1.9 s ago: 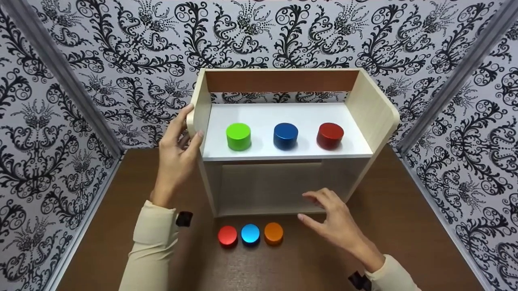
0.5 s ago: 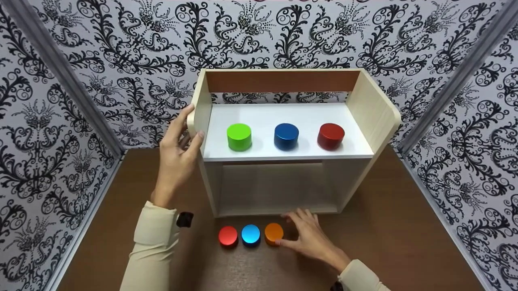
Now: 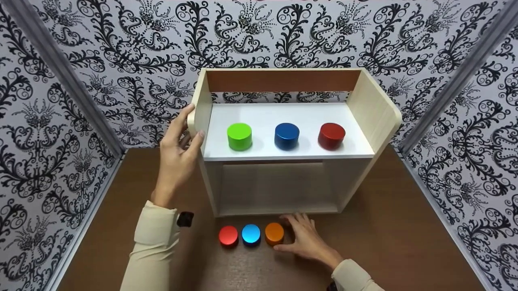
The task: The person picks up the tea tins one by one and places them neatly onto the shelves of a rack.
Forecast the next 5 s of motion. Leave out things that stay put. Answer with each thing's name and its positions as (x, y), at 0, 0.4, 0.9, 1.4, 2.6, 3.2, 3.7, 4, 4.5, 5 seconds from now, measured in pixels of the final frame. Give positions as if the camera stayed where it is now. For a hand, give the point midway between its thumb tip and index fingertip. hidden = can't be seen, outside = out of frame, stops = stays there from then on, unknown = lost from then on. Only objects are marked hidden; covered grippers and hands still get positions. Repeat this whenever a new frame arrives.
orange round tea tin: (274, 234) (274, 234) (274, 234) (274, 233) (276, 224) (266, 205) (259, 200) (255, 198) stops
right hand: (278, 234) (277, 236) (277, 236) (272, 235) (274, 227) (262, 209) (255, 205) (253, 203) stops

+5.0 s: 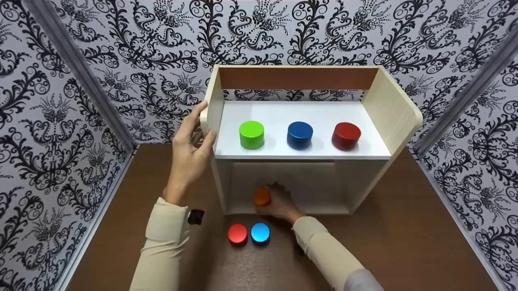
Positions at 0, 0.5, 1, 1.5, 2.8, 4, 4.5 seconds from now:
right hand: (260, 202) (261, 201) (261, 201) (261, 201) (277, 205) (271, 238) (267, 239)

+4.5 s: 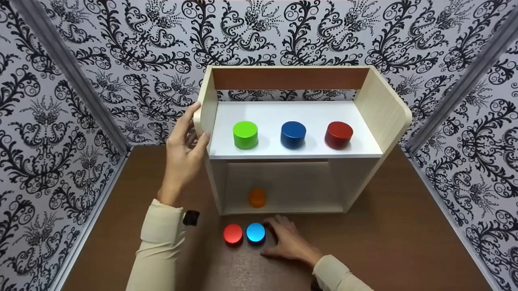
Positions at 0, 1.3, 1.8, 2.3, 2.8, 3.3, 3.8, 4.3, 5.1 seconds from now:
blue round tea tin: (256, 234) (256, 233) (257, 236) (265, 229) (277, 213) (282, 199) stops
right hand: (263, 239) (252, 237) (253, 241) (261, 233) (272, 215) (279, 204) (281, 202) stops

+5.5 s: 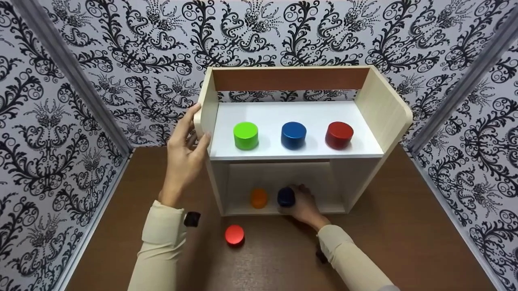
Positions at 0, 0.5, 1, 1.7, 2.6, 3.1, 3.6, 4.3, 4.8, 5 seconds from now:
right hand: (285, 200) (288, 200) (296, 205) (281, 218) (250, 237) (243, 238) (236, 239) stops

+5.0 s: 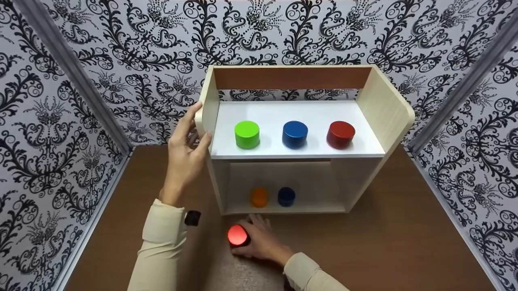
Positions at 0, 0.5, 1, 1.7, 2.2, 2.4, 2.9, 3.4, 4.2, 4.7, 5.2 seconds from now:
red round tea tin: (238, 236) (248, 237) (258, 236) (281, 229) (296, 225) (301, 223) (310, 210) (313, 201) (313, 196) stops
right hand: (234, 240) (244, 241) (255, 240) (278, 231) (292, 228) (296, 226) (308, 212) (311, 204) (311, 198) stops

